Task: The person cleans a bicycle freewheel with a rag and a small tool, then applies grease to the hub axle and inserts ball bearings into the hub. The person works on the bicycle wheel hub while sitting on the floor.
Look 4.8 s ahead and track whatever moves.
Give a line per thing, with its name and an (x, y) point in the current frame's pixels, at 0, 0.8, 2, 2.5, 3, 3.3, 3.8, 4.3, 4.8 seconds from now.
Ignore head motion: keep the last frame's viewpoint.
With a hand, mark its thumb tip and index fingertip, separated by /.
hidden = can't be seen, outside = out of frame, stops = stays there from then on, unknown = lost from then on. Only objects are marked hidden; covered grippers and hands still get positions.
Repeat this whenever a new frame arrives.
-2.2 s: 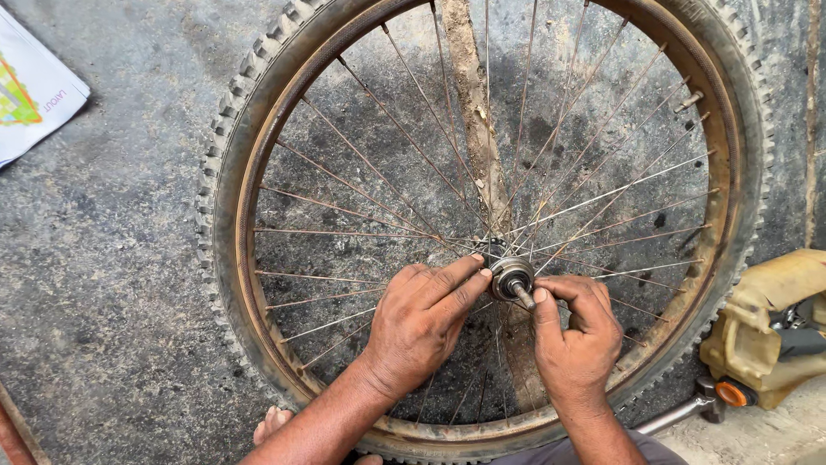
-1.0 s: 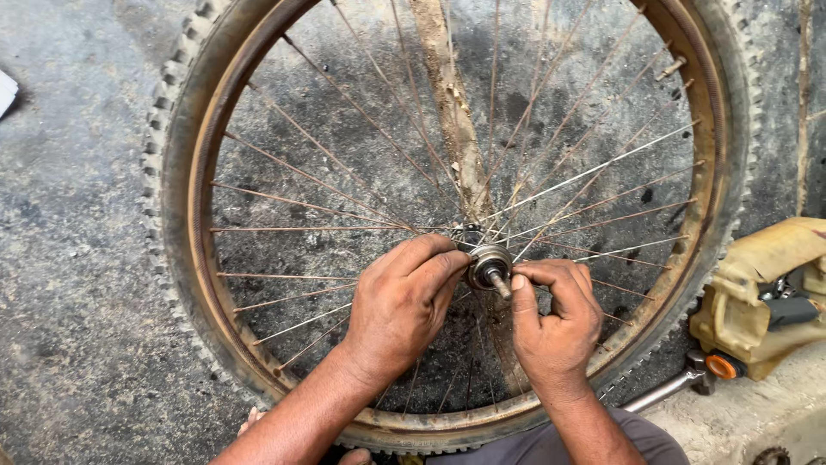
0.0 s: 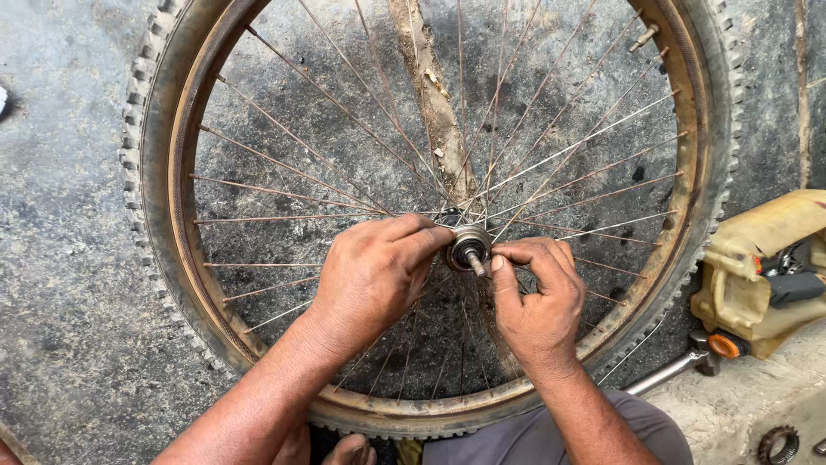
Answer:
left hand: (434, 255)/(446, 237) (468, 342)/(463, 331) outside outside outside outside outside outside outside
right hand: (500, 258)/(500, 253) (510, 321)/(509, 296) outside outside outside outside outside outside outside

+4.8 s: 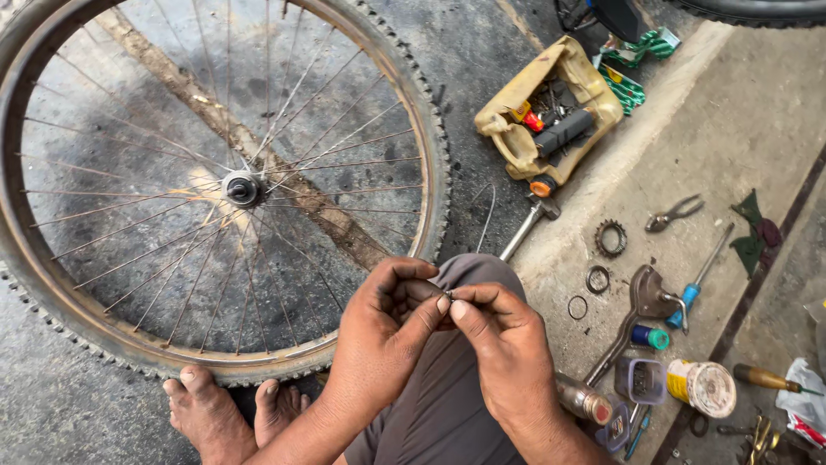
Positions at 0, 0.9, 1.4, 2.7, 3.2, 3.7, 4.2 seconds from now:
left hand: (441, 301)/(435, 275) (207, 226)/(207, 221) (223, 211)/(217, 199) (219, 212)/(215, 200) (219, 219)/(223, 201) (214, 214)/(220, 198) (213, 216)/(213, 212)
right hand: (460, 307)/(454, 299) (300, 225)/(299, 217) (280, 214)/(278, 201) (285, 218)/(282, 208) (285, 218)/(283, 209) (284, 218)/(280, 208) (293, 224)/(291, 206)

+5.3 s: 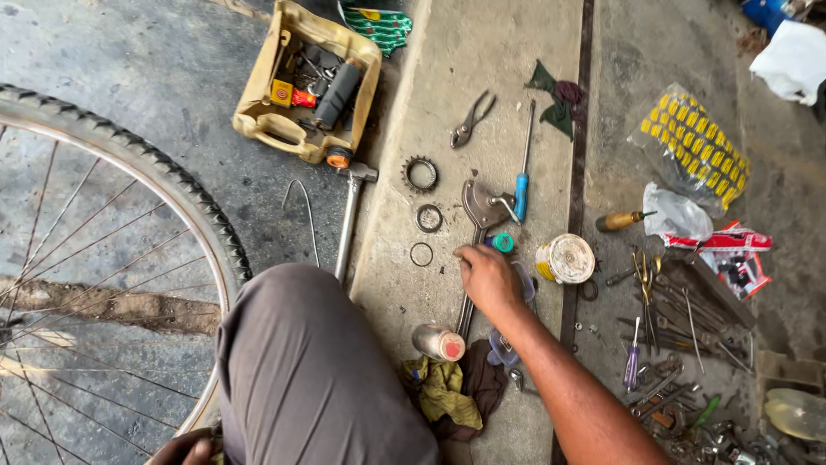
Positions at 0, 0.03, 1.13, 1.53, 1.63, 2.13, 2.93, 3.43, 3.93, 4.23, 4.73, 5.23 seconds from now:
left hand: (223, 411)/(215, 398) (223, 413)/(216, 401) (236, 443)/(225, 441) (222, 406)/(227, 392) (206, 388)/(224, 366) outside outside outside outside outside outside outside
right hand: (462, 265)/(458, 253) (463, 261)/(461, 250) (443, 216)/(448, 211) (354, 274)/(357, 265) (264, 338)/(269, 325) outside outside outside outside outside outside outside

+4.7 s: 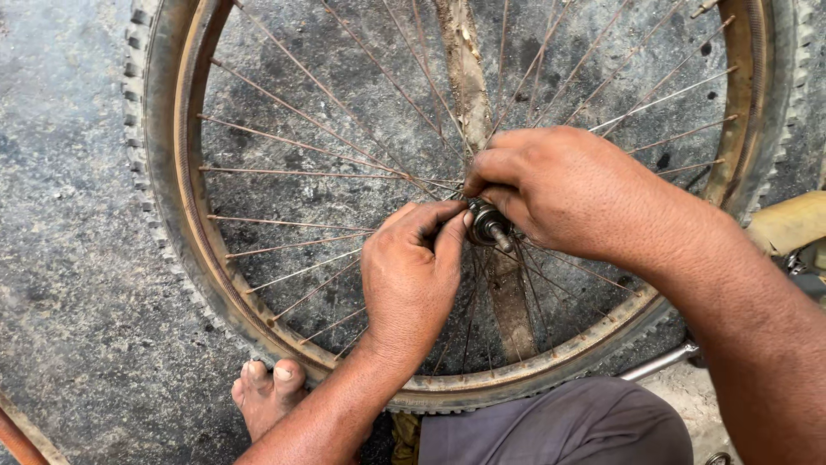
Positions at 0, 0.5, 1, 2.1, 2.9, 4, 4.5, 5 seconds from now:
toothed freewheel sprocket ring: (798, 459) (798, 459) (798, 459) (798, 459) (798, 459) (798, 459) outside outside
left hand: (462, 214)/(460, 209) (464, 224)/(464, 210) (462, 227)/(460, 216) (463, 243)/(474, 220) (458, 240)/(467, 208) (435, 230)/(432, 183) (431, 249)/(443, 199) (455, 288)/(475, 234)
right hand: (490, 204)/(479, 185) (497, 214)/(492, 198) (498, 220)/(493, 203) (500, 221)/(484, 205) (500, 218)/(485, 198) outside outside outside

